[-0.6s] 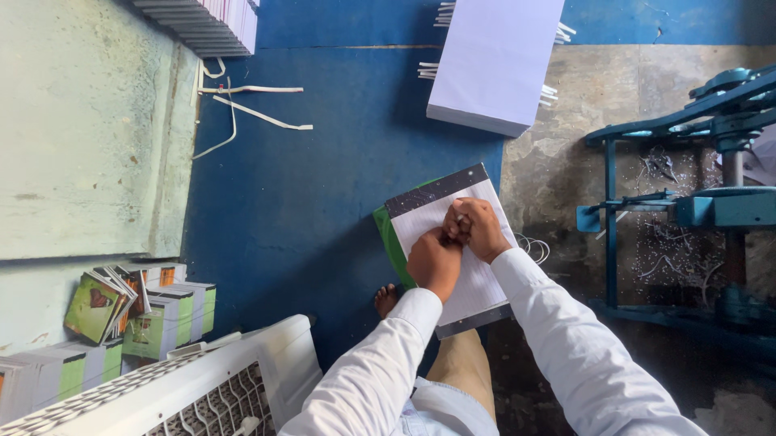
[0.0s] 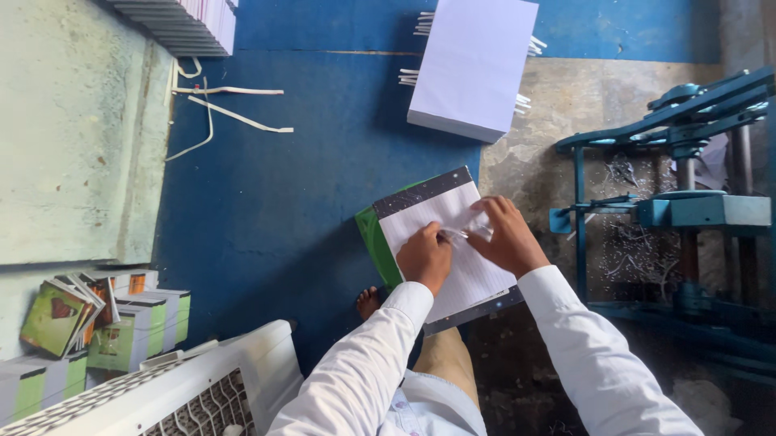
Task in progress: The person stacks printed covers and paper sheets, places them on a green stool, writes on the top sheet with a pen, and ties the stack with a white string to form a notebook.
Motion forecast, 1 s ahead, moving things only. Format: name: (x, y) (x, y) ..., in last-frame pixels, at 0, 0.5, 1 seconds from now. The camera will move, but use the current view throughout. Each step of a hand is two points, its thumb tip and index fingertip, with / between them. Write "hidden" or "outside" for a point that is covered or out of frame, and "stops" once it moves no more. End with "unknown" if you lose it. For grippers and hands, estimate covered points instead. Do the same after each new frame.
right hand: (468, 234)/(476, 211) (482, 229)/(490, 228) (450, 269)/(453, 268)

